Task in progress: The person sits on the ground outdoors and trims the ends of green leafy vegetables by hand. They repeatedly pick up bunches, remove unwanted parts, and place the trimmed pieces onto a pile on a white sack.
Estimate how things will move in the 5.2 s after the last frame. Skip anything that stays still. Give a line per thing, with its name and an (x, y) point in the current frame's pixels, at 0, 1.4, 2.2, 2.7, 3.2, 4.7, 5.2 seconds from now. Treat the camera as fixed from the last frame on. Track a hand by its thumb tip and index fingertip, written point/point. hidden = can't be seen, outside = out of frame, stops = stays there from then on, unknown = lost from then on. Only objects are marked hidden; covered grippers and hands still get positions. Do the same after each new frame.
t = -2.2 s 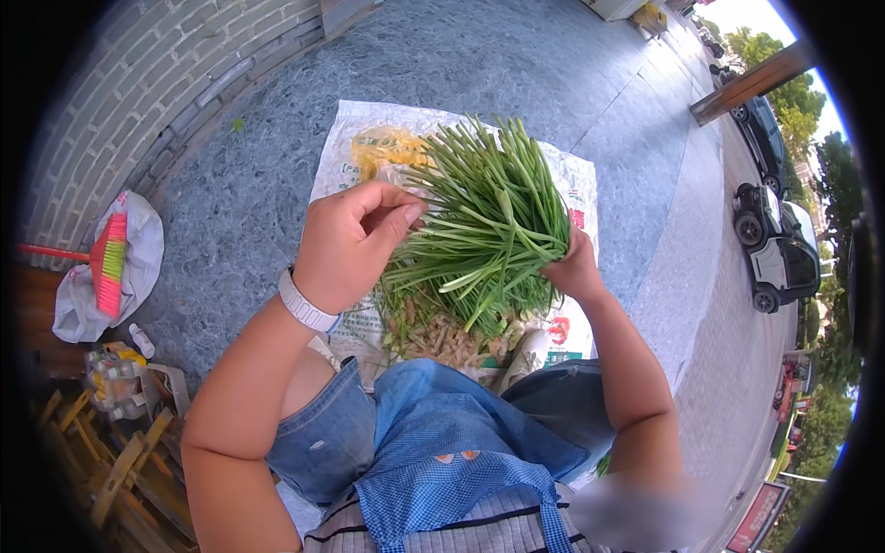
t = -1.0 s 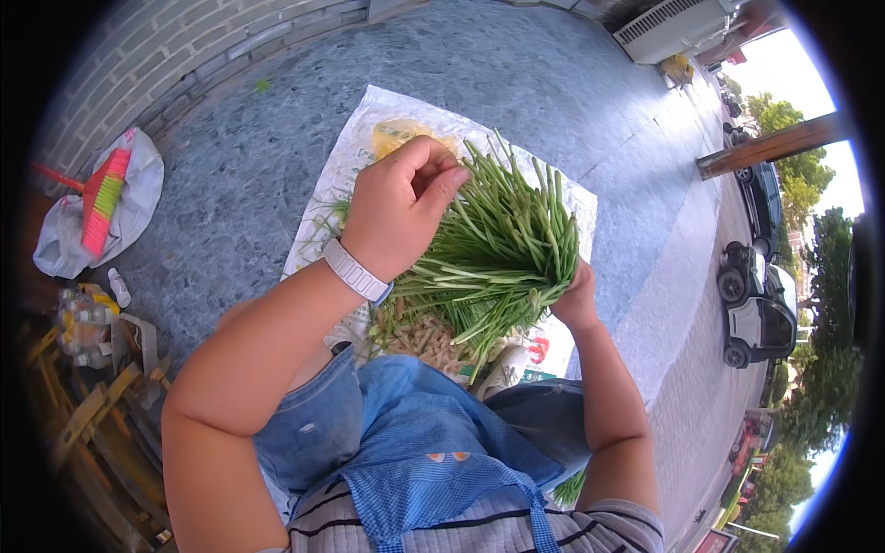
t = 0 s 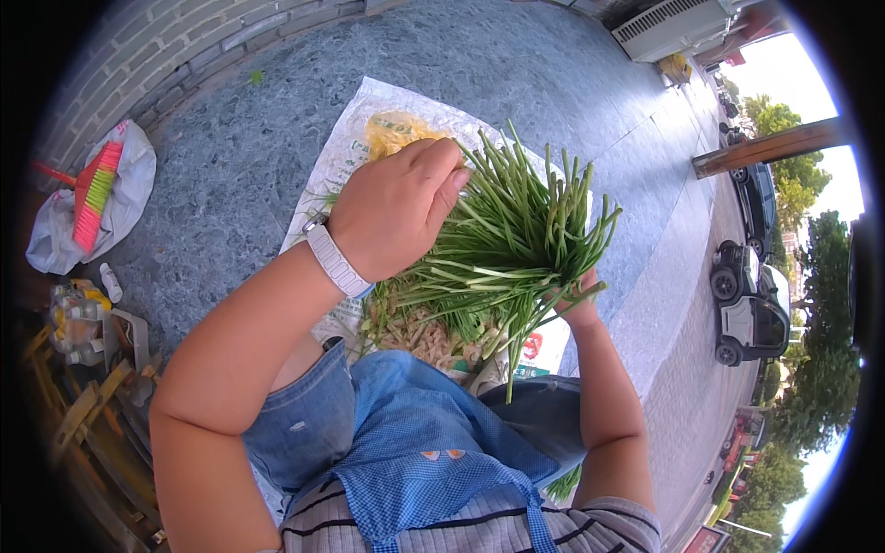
bunch of green garlic chives: (532, 246) (516, 253) (508, 259) (498, 248) (493, 269) (520, 267) (526, 260)
left hand: (466, 176)/(441, 181) (494, 237)/(483, 229) (488, 225)/(480, 193) (449, 211)/(480, 158) (409, 223)/(418, 203) (464, 238)/(451, 224) (450, 257)/(455, 241)
right hand: (540, 275)/(544, 255) (526, 278)/(540, 256) (526, 278)/(537, 263) (512, 277)/(526, 250) (506, 278)/(521, 260) (547, 269)/(556, 250) (552, 266)/(563, 249)

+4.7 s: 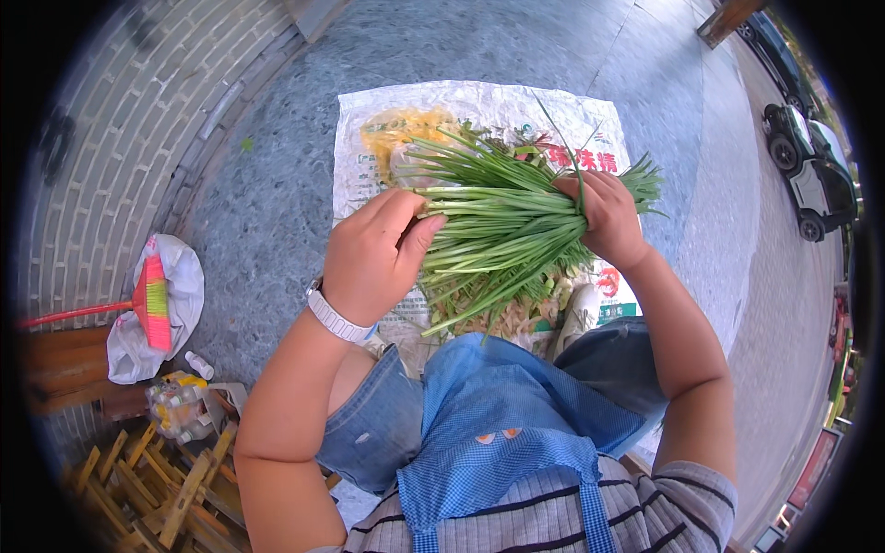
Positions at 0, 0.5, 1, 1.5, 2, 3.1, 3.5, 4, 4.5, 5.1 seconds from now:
bunch of green garlic chives: (532, 218) (534, 210) (525, 224) (524, 244) (523, 243) (533, 238) (532, 233) (531, 230) (538, 230) (560, 221)
left hand: (437, 223)/(421, 214) (443, 242)/(442, 225) (398, 206)/(419, 197) (445, 240)/(450, 216) (429, 212)/(426, 192) (420, 231)/(397, 217) (406, 224)/(397, 213) (399, 229)/(393, 218) (376, 199)/(388, 210) (375, 219)/(374, 219)
right hand: (563, 209)/(562, 186) (567, 205)/(567, 183) (563, 211)/(554, 192) (558, 237)/(543, 215) (566, 233)/(549, 208) (584, 215)/(572, 187) (585, 214)/(575, 189) (588, 211)/(578, 184) (594, 212)/(584, 185) (564, 213)/(566, 200)

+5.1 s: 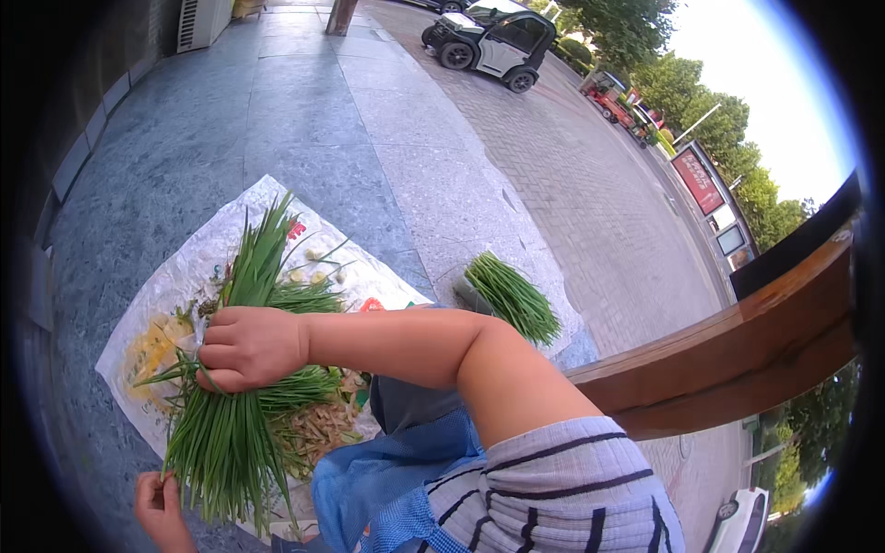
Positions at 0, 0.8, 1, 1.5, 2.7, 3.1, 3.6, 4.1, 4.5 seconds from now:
bunch of green garlic chives: (238, 380) (248, 365) (246, 360) (241, 366) (231, 353) (228, 378) (241, 395) (247, 404) (250, 404)
left hand: (174, 467)/(174, 467) (194, 474)/(195, 468) (162, 466)/(159, 460) (166, 460)/(169, 454) (141, 471)/(137, 470) (195, 463)/(186, 450) (215, 475)/(207, 462) (225, 476)/(217, 467) (231, 483)/(222, 472)
right hand: (238, 370)/(226, 364) (235, 378)/(241, 367) (233, 372)/(237, 361) (227, 377)/(233, 366) (248, 307)/(224, 296) (245, 332)/(217, 330) (254, 351)/(223, 357) stops

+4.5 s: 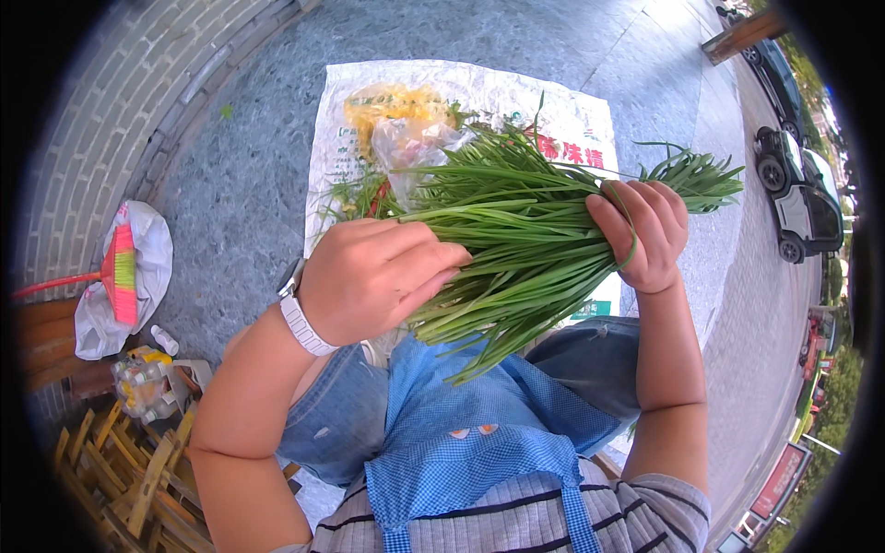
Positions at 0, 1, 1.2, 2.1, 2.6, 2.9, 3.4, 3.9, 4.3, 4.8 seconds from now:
bunch of green garlic chives: (553, 242) (538, 247) (542, 245) (547, 246) (543, 247) (559, 232) (510, 198) (529, 167) (545, 161) (540, 169)
left hand: (442, 274)/(457, 259) (409, 240)/(393, 242) (435, 286)/(444, 277) (471, 298)/(492, 273) (450, 272)/(465, 253) (445, 279)/(466, 263) (329, 146)/(329, 176) (297, 120)/(282, 87) (302, 117)/(318, 109) (401, 150)/(402, 135)
right hand: (603, 219)/(594, 195) (588, 223)/(577, 199) (593, 221)/(581, 195) (588, 220)/(577, 196) (590, 225)/(580, 201) (569, 216)/(568, 202) (559, 209)/(560, 180) (570, 210)/(572, 168) (580, 215)/(572, 177) (575, 223)/(564, 183)

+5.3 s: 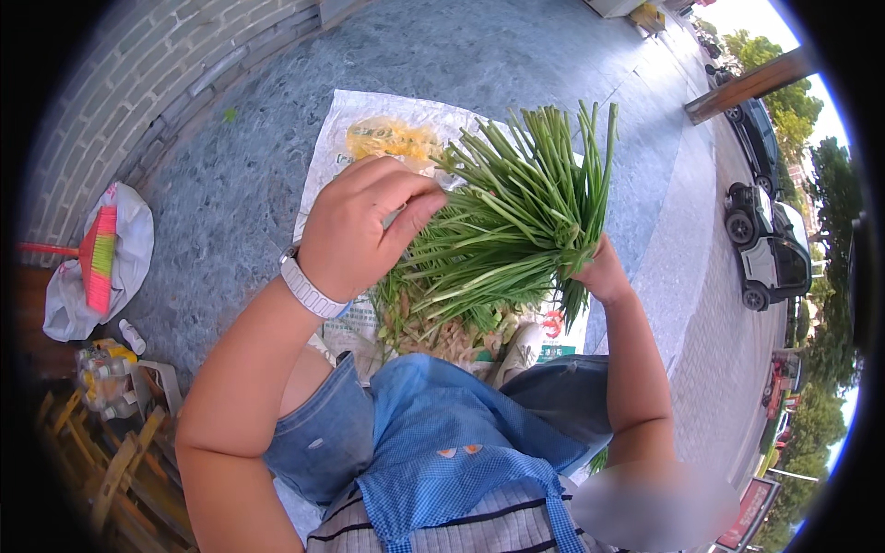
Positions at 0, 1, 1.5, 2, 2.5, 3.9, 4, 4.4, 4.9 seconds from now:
bunch of green garlic chives: (539, 218) (531, 215) (541, 200) (516, 201) (514, 205) (516, 207) (517, 206) (516, 213) (503, 215)
left hand: (429, 202)/(426, 187) (476, 236)/(504, 190) (477, 270)/(491, 250) (496, 241)/(490, 209) (495, 246)/(492, 240) (453, 236)/(469, 234) (440, 229)/(457, 225) (362, 180)/(370, 155) (386, 169)/(395, 159)
right hand: (560, 271)/(555, 233) (545, 275)/(541, 242) (542, 269)/(538, 238) (516, 287)/(509, 254) (516, 291)/(504, 257) (519, 276)/(516, 245) (520, 275)/(517, 245) (524, 277)/(520, 243) (524, 280)/(515, 248)

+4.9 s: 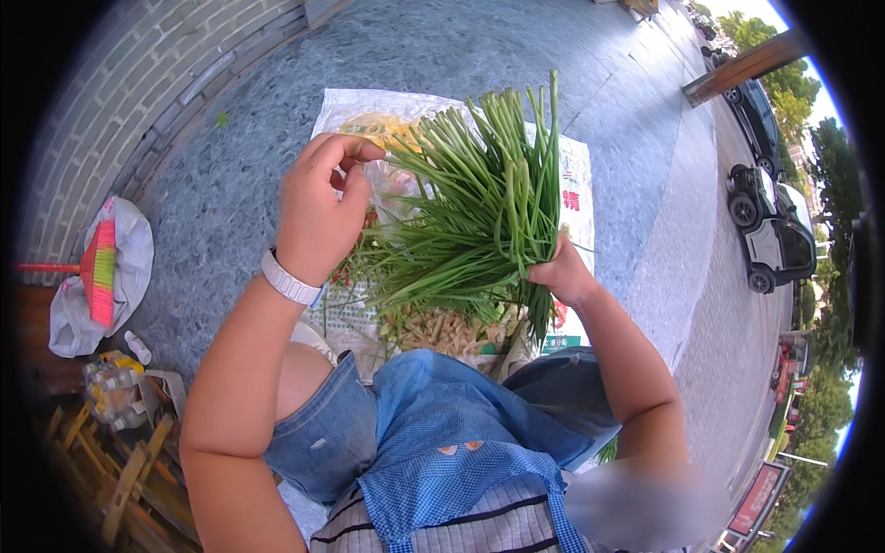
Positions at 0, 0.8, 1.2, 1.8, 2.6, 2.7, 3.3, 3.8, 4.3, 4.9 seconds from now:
bunch of green garlic chives: (495, 207) (514, 205) (513, 233) (683, 353) (590, 397) (591, 396) (592, 388) (587, 376) stops
left hand: (368, 168)/(377, 157) (401, 208)/(402, 186) (418, 182)/(414, 151) (391, 258)/(398, 244) (320, 280)/(328, 270) (324, 277)/(332, 266) (328, 286)/(334, 274) (333, 293)/(339, 280) (345, 294)/(350, 280) (383, 268)/(362, 272)
right hand: (521, 273)/(510, 240) (514, 273)/(510, 234) (523, 281)/(525, 249) (647, 338)/(648, 329) (567, 409)/(569, 408) (566, 413)/(573, 409) (548, 387)/(549, 381) (581, 358)/(579, 356) (574, 359)/(575, 361) (542, 327)/(538, 308)

